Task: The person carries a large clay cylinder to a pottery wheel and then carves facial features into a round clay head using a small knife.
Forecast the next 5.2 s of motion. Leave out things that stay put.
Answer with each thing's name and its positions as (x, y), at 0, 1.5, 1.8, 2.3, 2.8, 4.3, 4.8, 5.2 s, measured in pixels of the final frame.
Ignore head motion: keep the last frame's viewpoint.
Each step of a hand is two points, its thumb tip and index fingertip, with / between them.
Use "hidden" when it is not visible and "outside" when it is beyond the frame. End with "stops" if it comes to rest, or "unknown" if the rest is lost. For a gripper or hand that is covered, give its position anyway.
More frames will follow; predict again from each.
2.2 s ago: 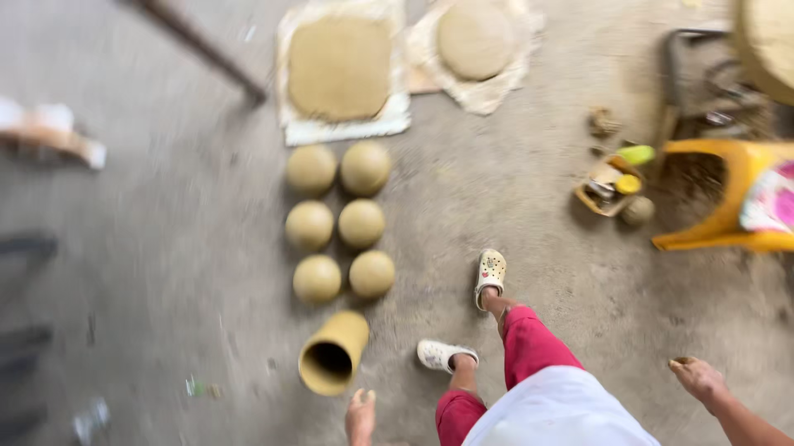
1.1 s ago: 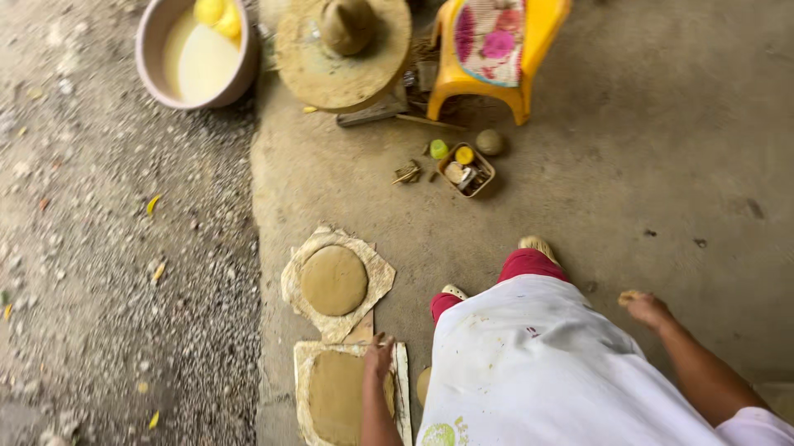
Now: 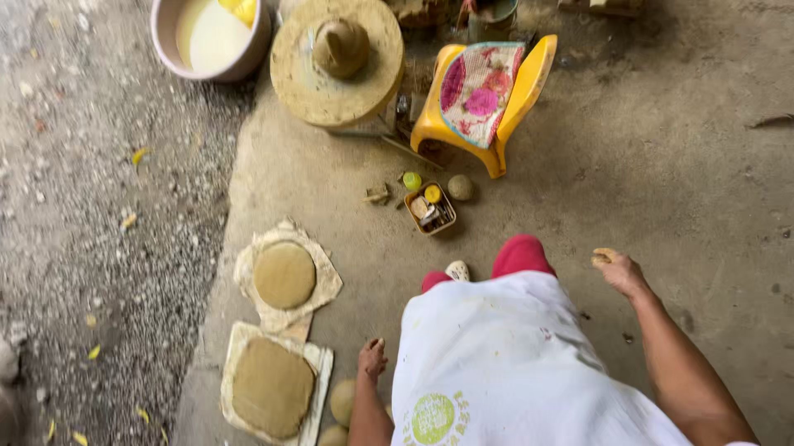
round pottery wheel: (336, 62) (336, 62) (336, 62) (336, 62) (336, 62) (318, 70) (338, 64) (334, 63)
left hand: (386, 334)/(381, 335) (457, 273)/(454, 281) (414, 265)/(415, 277) (342, 208)/(334, 216) (368, 232)/(366, 247) (344, 128)/(345, 147) (366, 118)/(367, 139) (365, 112)/(368, 136)
right hand: (587, 257)/(593, 247) (580, 105)/(585, 101) (511, 76)/(524, 75) (495, 74)/(523, 66) (494, 75)/(521, 68) (339, 17)/(337, 4) (343, 0)/outside (349, 5)/outside

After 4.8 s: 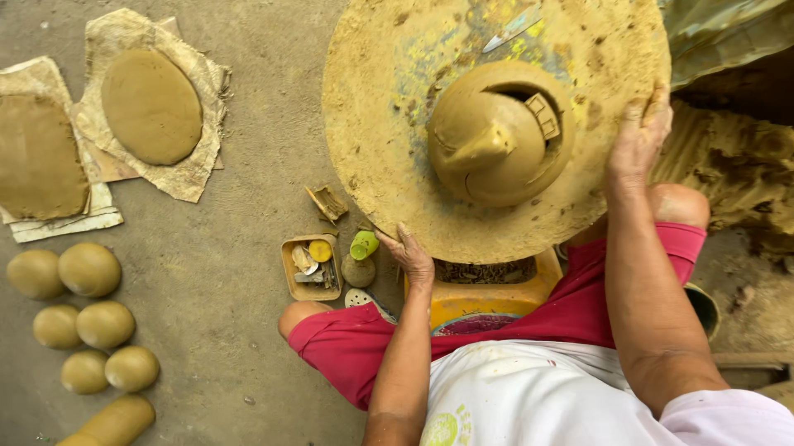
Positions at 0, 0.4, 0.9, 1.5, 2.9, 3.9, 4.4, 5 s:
round pottery wheel: (494, 111) (486, 115) (479, 105) (493, 116) (485, 118) (486, 131) (484, 123) (486, 114)
round clay head: (500, 134) (486, 140) (475, 129) (481, 137) (446, 100) (450, 123) stops
small carving knife: (512, 30) (512, 30) (512, 30) (512, 30) (523, 149) (578, 98) (531, 141) (526, 95)
left hand: (398, 226)/(373, 228) (402, 233)/(375, 233) (372, 216)/(350, 227) (379, 212)/(363, 218) (358, 181)/(346, 184) (330, 123)/(344, 122) (362, 118)/(380, 92) (365, 145)/(336, 109)
right hand: (630, 100)/(658, 84) (612, 136)/(644, 120) (593, 143)/(624, 128) (646, 190)/(670, 166) (528, 171)/(537, 172) (579, 113)/(582, 105) (536, 157)/(533, 139) (524, 100)/(523, 92)

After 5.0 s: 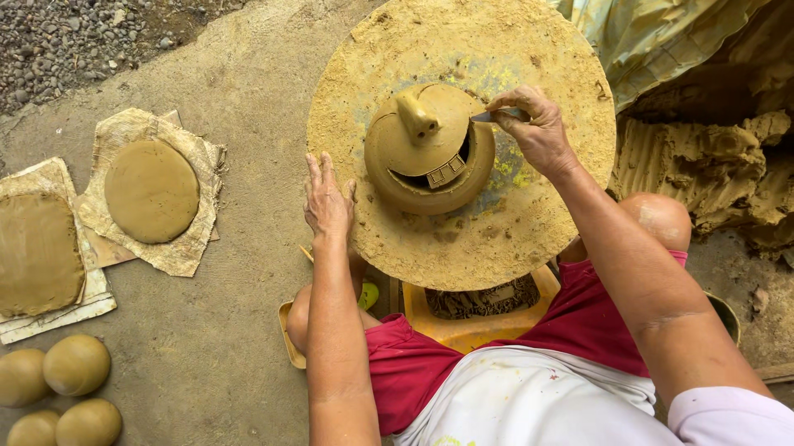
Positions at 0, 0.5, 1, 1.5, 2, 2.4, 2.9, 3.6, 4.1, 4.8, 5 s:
round pottery wheel: (462, 139) (462, 141) (461, 143) (462, 143) (464, 145) (463, 144) (463, 143) (463, 147) (462, 148) (461, 153) (462, 156)
round clay head: (429, 149) (429, 148) (431, 150) (435, 155) (444, 160) (451, 162) (460, 162) (469, 158) stops
small carving knife: (494, 116) (491, 129) (491, 158) (496, 174) (507, 183) (516, 188) (524, 190) (532, 192) (535, 205) (508, 283) (526, 250)
left hand: (353, 183)/(323, 153) (356, 184)/(322, 154) (360, 191)/(325, 166) (371, 209)/(332, 193) (399, 239)/(356, 225) (435, 267)/(386, 248) (479, 294)/(430, 267) (528, 319)/(487, 280) (542, 339)/(503, 291) (456, 279)/(454, 275) (463, 303)/(445, 264)
right hand: (492, 117)/(490, 110) (495, 127)/(490, 123) (498, 157)/(496, 151) (500, 172)/(499, 167) (509, 182)/(507, 176) (516, 185)/(513, 180) (523, 187)/(522, 181) (530, 190)/(529, 181) (536, 202)/(534, 196) (512, 272)/(506, 256) (540, 250)/(534, 231)

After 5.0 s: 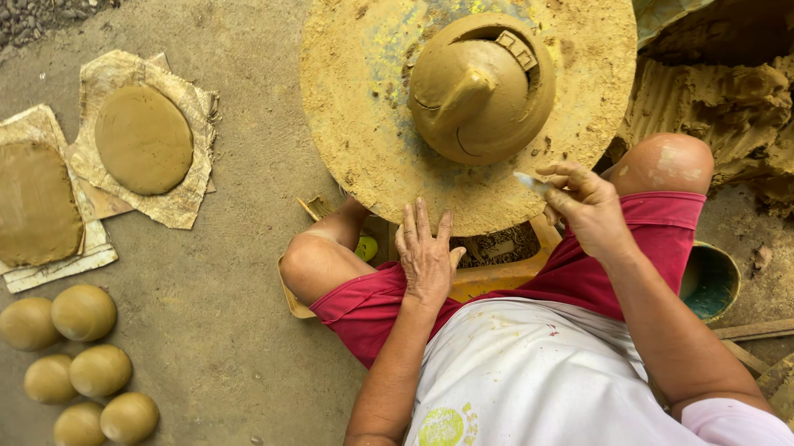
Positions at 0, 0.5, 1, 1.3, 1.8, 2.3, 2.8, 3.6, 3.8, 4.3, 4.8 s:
round clay head: (481, 89) (485, 85) (492, 78) (493, 73) stops
small carving knife: (532, 183) (527, 182) (534, 158) (521, 138) (520, 131) (514, 133) (516, 126) stops
left hand: (464, 249)/(446, 209) (490, 257)/(477, 213) (425, 152)/(389, 132) (452, 160)/(410, 132) (455, 163)/(415, 135) (456, 164)/(417, 137) unknown
right hand: (546, 191)/(540, 171) (542, 197)/(543, 181) (538, 171)/(538, 171) (534, 150)/(535, 154) (528, 145)/(533, 144) (517, 146)/(522, 144) (515, 138)/(522, 135) (517, 134)/(521, 133) (515, 135)/(522, 132) (516, 137)/(521, 135) (529, 145)/(530, 140)

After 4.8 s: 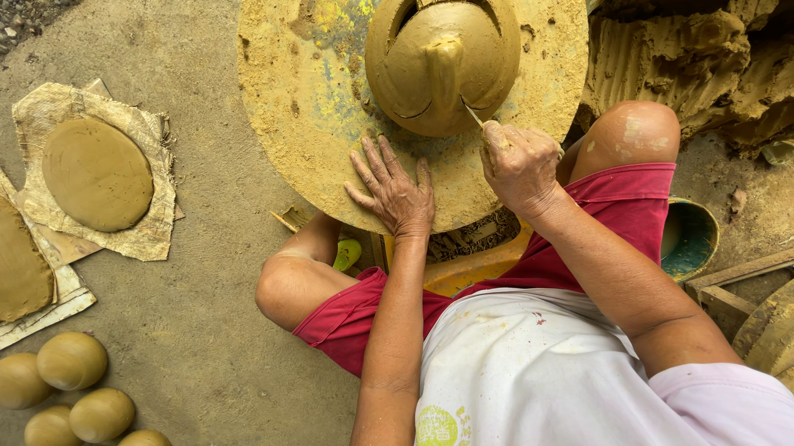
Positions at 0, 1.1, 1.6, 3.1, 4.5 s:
round clay head: (443, 61) (441, 66) (440, 70) (438, 38) (443, 62)
small carving knife: (475, 118) (483, 133) (484, 137) (480, 108) (482, 92)
left hand: (423, 160)/(379, 139) (400, 159)/(364, 129) (390, 158)/(358, 125) (364, 118)/(333, 88) (445, 175)/(393, 149)
right hand: (490, 136)/(489, 130) (509, 148)/(500, 138) (511, 147)/(499, 138) (485, 125)/(490, 120) (491, 94)/(493, 84)

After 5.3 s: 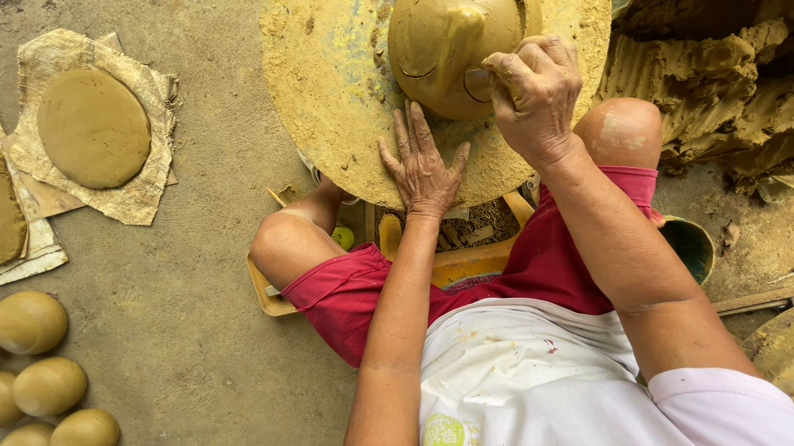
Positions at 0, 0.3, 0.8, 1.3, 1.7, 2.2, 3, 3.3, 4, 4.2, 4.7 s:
small carving knife: (480, 74) (480, 74) (479, 76) (479, 77) (480, 80) (481, 86) (480, 83) (479, 87) (479, 94) stops
right hand: (495, 69)/(493, 64) (498, 69)/(492, 67) (495, 71)/(490, 67) (495, 70)/(491, 69) (495, 72)/(490, 71) (496, 80)/(492, 78) (496, 79)/(490, 73) (494, 82)/(489, 78) (503, 93)/(490, 87) (507, 92)/(490, 87) (500, 93)/(492, 92)

